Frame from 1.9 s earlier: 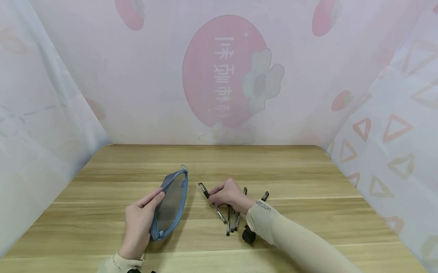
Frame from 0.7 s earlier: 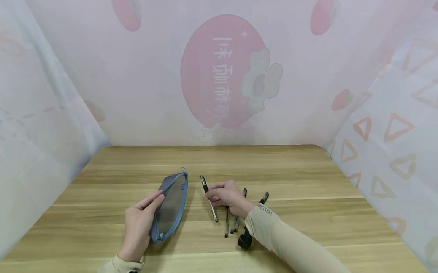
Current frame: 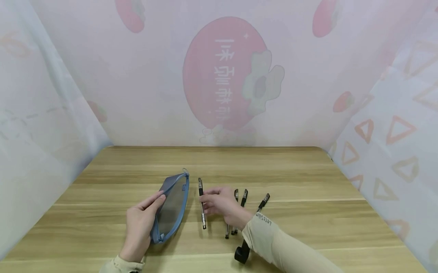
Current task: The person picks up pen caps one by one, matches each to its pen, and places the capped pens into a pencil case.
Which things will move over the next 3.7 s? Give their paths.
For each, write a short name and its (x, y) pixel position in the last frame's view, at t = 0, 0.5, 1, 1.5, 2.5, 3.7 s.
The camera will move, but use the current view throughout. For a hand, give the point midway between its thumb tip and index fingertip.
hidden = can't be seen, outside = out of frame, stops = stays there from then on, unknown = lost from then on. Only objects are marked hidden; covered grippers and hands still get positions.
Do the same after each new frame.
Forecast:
black capped gel pen: (203, 203) (192, 209) (185, 212) (182, 209) (169, 210) hidden
right hand: (195, 196) (184, 201) (177, 206) (175, 201) (166, 197) (166, 202)

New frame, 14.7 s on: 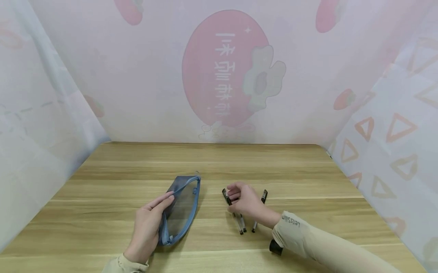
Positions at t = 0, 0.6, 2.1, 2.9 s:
black capped gel pen: (233, 212) (227, 216) (221, 212) (196, 214)
right hand: (221, 199) (214, 207) (209, 204) (188, 204)

